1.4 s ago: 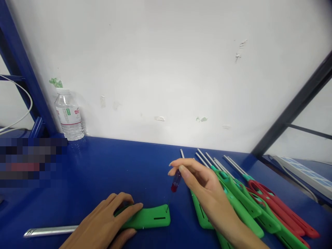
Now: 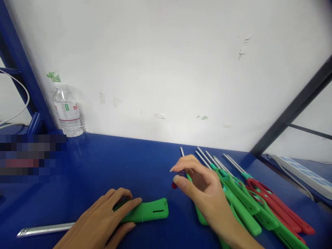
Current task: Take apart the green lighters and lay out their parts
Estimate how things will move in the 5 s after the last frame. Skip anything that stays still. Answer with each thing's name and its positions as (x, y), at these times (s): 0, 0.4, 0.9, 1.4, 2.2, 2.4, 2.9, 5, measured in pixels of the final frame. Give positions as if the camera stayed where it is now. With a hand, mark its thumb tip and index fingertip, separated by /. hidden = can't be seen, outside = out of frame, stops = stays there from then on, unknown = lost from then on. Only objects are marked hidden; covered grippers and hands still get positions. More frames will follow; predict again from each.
green lighter body shell: (141, 212) (141, 212) (142, 211) (141, 211) (142, 211) (142, 211) (142, 213) (180, 208)
tiny silver screw: hidden hidden hidden hidden hidden (164, 201) (160, 193) (152, 212)
right hand: (175, 171)/(171, 170) (175, 170)/(172, 166) (174, 171)/(168, 167) (192, 169)/(173, 166) (165, 202)/(164, 203) (170, 198)/(165, 204) (164, 188)/(162, 193) (194, 175)/(194, 172)

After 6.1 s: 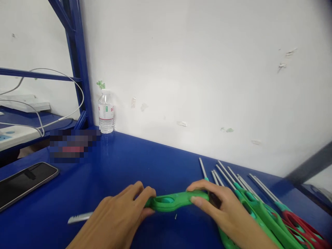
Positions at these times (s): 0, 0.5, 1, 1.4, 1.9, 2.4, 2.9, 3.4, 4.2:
green lighter body shell: (175, 203) (170, 204) (167, 209) (168, 207) (167, 216) (166, 216) (168, 216) (169, 216) (171, 214)
green lighter cover half: hidden hidden (171, 198) (182, 183) stops
teal lighter trigger: hidden hidden hidden (160, 204) (157, 210) (153, 199) (147, 184) stops
clear lighter fuel tank: hidden hidden hidden (179, 201) (175, 207) stops
silver lighter nozzle tube: (81, 218) (98, 199) (97, 200) (95, 201) (95, 204) (90, 203) (101, 204) stops
left hand: (144, 203)/(152, 204) (139, 195)/(146, 197) (142, 191)/(145, 194) (140, 194)/(146, 192) (139, 199)/(148, 210) (141, 193)/(144, 195) (150, 203)/(165, 205) (149, 202)/(164, 208) (138, 204)/(164, 203)
right hand: (189, 196)/(185, 195) (181, 208)/(177, 196) (180, 206)/(176, 197) (190, 189)/(190, 180) (181, 209)/(177, 208) (180, 210)/(178, 209) (182, 207)/(178, 204) (182, 209)/(178, 206) (186, 209)/(178, 201)

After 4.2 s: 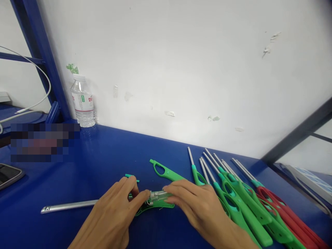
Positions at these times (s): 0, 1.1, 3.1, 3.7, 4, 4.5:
green lighter body shell: (155, 205) (148, 205) (171, 158) (161, 150) stops
green lighter cover half: (168, 173) (168, 173) (168, 173) (166, 174) (166, 169) (167, 152)
clear lighter fuel tank: (160, 195) (165, 185) stops
silver lighter nozzle tube: (71, 205) (49, 214) (119, 136) (118, 136) (115, 136) (115, 133)
left hand: (120, 198)/(148, 194) (128, 179)/(130, 178) (137, 140)/(136, 135) (135, 143)/(135, 136) (133, 142)/(133, 136) (134, 140)/(133, 132)
right hand: (170, 198)/(162, 191) (173, 185)/(167, 184) (179, 164)/(182, 159) (176, 181)/(180, 179) (179, 179)/(180, 177) (175, 156)/(177, 149)

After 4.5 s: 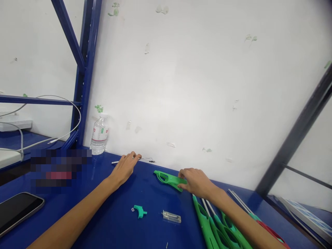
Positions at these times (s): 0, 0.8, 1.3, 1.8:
green lighter body shell: (166, 176) (168, 177) (171, 173) (173, 171)
green lighter cover half: (172, 181) (169, 176) (171, 171) (172, 171)
silver lighter nozzle tube: (126, 161) (125, 163) (133, 163) (133, 160)
right hand: (179, 186)/(180, 179) (176, 184)/(177, 178) (178, 177)/(178, 171) (178, 176)/(178, 170)

